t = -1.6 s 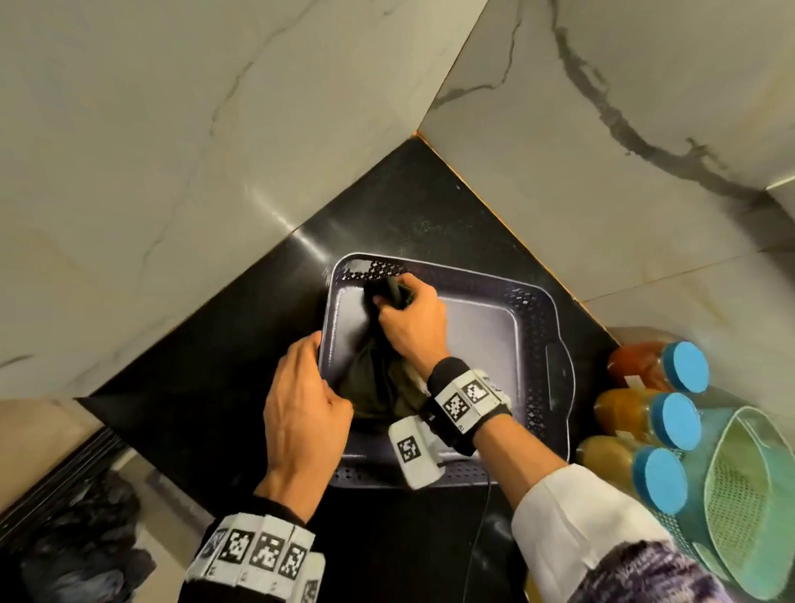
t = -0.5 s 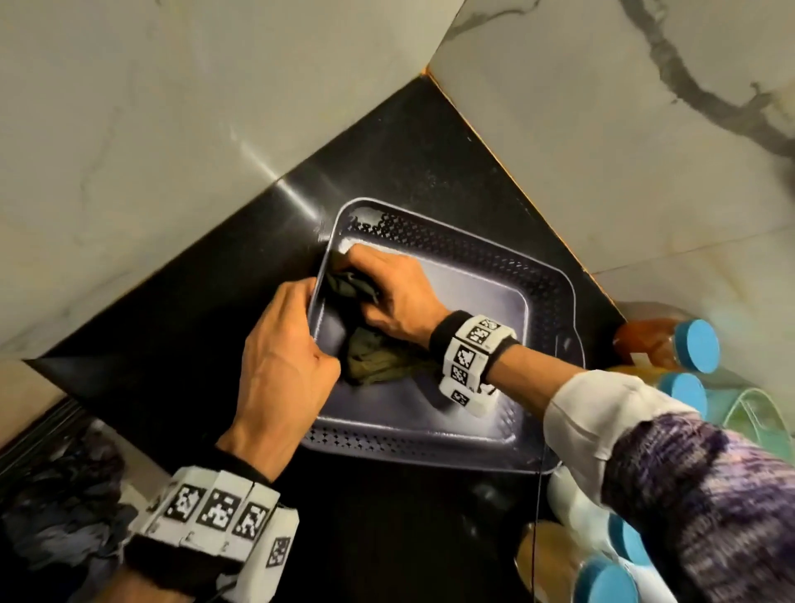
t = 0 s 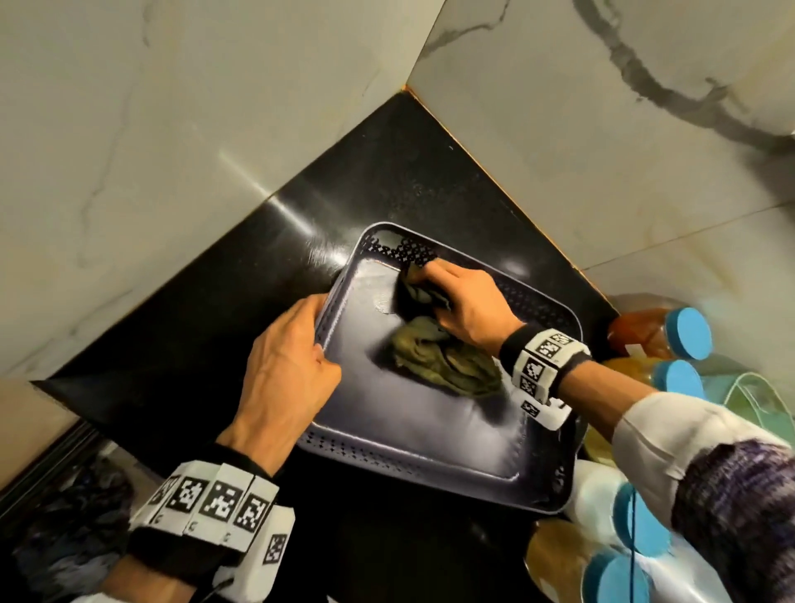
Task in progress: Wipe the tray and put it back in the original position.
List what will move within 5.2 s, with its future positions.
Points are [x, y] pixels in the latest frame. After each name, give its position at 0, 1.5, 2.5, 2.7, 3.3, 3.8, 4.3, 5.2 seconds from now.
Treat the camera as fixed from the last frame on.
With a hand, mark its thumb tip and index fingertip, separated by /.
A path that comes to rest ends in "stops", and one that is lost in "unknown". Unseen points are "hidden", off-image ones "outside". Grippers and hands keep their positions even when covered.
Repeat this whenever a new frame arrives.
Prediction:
dark purple plastic tray: [437, 369] [438, 343] [432, 338] [430, 350] [452, 334] [430, 321] [431, 337] [430, 314]
olive green cloth: [440, 348] [458, 399] [467, 396] [544, 402] [510, 447] [447, 416] [481, 440] [497, 449]
left hand: [314, 360]/[336, 305] [314, 348]/[333, 302] [322, 362]/[312, 302] [316, 361]/[292, 321] [301, 315]/[308, 327] [278, 308]/[292, 316] [283, 338]/[297, 337] [315, 303]/[276, 242]
right hand: [432, 310]/[415, 282] [449, 380]/[401, 365] [429, 342]/[421, 329] [534, 324]/[525, 307] [533, 404]/[536, 389] [439, 430]/[443, 415] [491, 436]/[497, 428] [411, 467]/[396, 444]

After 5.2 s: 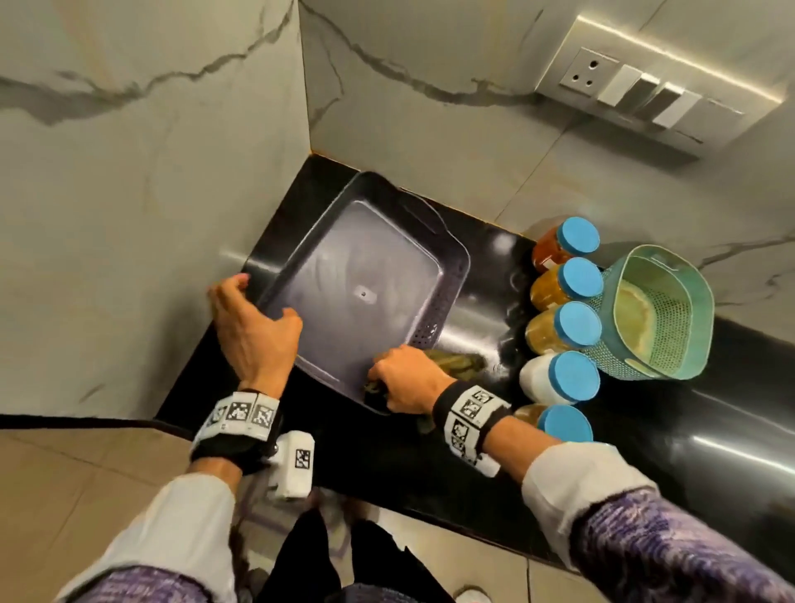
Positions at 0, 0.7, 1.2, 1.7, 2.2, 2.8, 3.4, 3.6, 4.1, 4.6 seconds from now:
dark purple plastic tray: [363, 293] [372, 306] [378, 306] [367, 301] [357, 295] [379, 306] [387, 312] [379, 311] [399, 355] [399, 362]
olive green cloth: [447, 366] [426, 402] [407, 345] [332, 365] [481, 355] [494, 365] [414, 407] [414, 397] [471, 383] [516, 317]
left hand: [285, 312]/[249, 286] [289, 336]/[287, 324] [301, 350]/[294, 334] [305, 354]/[292, 340] [300, 356]/[285, 339] [307, 374]/[298, 358] [314, 370]/[301, 354] [315, 376]/[294, 352] [334, 283]/[316, 252] [309, 324]/[314, 321]
right hand: [392, 396]/[380, 387] [352, 392]/[363, 389] [409, 349]/[418, 345] [311, 357]/[321, 353] [412, 368]/[423, 358] [429, 355]/[427, 352] [334, 403]/[342, 401] [336, 414]/[337, 411] [440, 434]/[431, 414] [457, 352]/[459, 351]

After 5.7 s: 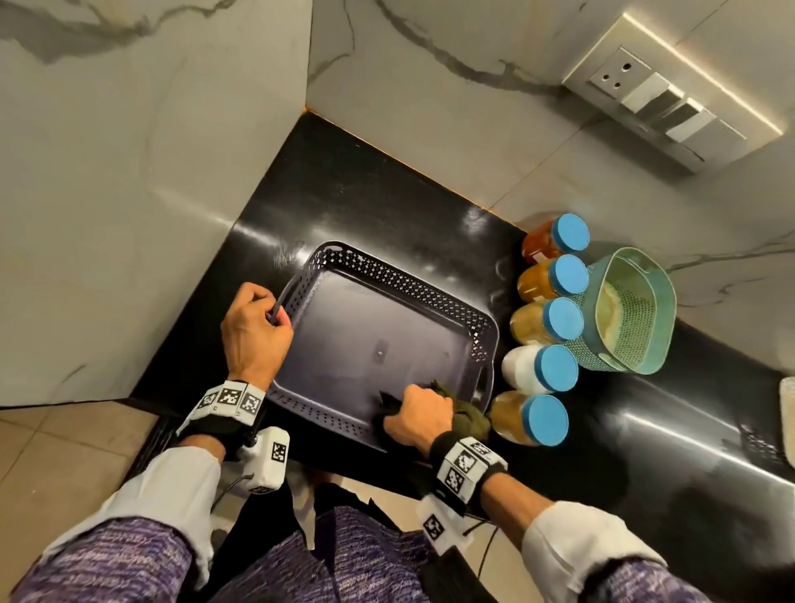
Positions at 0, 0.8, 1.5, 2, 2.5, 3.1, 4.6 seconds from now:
dark purple plastic tray: [380, 349] [351, 286] [353, 283] [364, 284] [365, 288] [380, 277] [390, 287]
olive green cloth: [457, 416] [431, 352] [420, 374] [337, 405] [325, 363] [454, 341] [432, 335]
left hand: [275, 315]/[275, 320] [246, 320]/[251, 318] [241, 310]/[246, 315] [256, 326]/[260, 320] [255, 309]/[259, 314] [305, 282]/[292, 262] [318, 323]/[315, 304]
right hand: [387, 418]/[404, 408] [431, 365]/[436, 357] [417, 331]/[427, 325] [316, 367]/[328, 353] [323, 365]/[333, 352] [405, 360]/[402, 353] [431, 305]/[445, 297]

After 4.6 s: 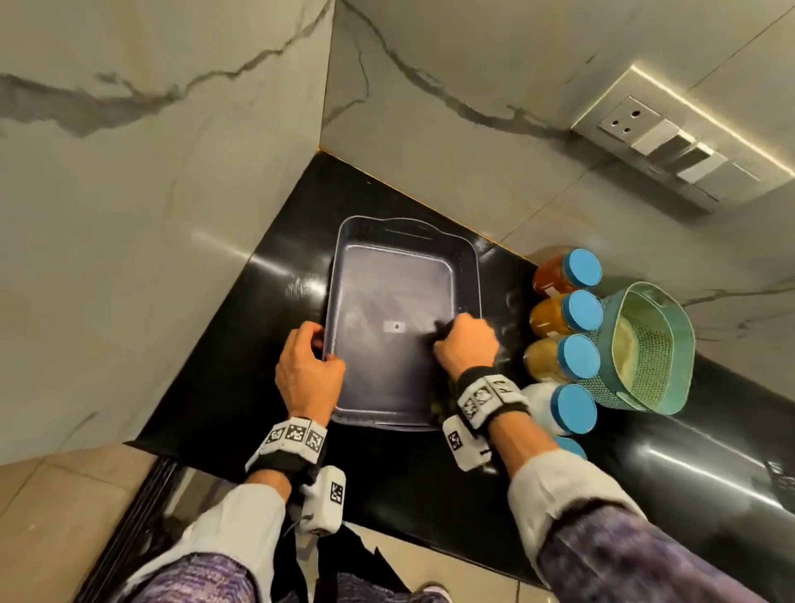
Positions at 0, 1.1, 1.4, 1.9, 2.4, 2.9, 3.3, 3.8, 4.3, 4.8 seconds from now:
dark purple plastic tray: [400, 322] [402, 322] [403, 322] [385, 307] [382, 306] [382, 306] [382, 306] [382, 306] [382, 306] [389, 302]
olive green cloth: [443, 373] [400, 346] [356, 380] [420, 341] [530, 326] [597, 354] [619, 398] [671, 402] [639, 341] [639, 341]
left hand: [328, 362]/[326, 342] [332, 364]/[330, 342] [332, 358]/[326, 338] [345, 314]/[329, 300] [492, 364]/[495, 316] [599, 359]/[594, 356] [655, 383]/[648, 388] [674, 419]/[654, 399] [551, 365]/[554, 355] [391, 318]/[393, 313]
right hand: [442, 343]/[457, 334] [402, 313]/[404, 299] [344, 381]/[337, 367] [417, 324]/[414, 312] [581, 296]/[568, 292] [711, 338]/[677, 320] [701, 397]/[684, 388] [722, 400]/[736, 389] [615, 322]/[619, 326] [450, 384]/[462, 371]

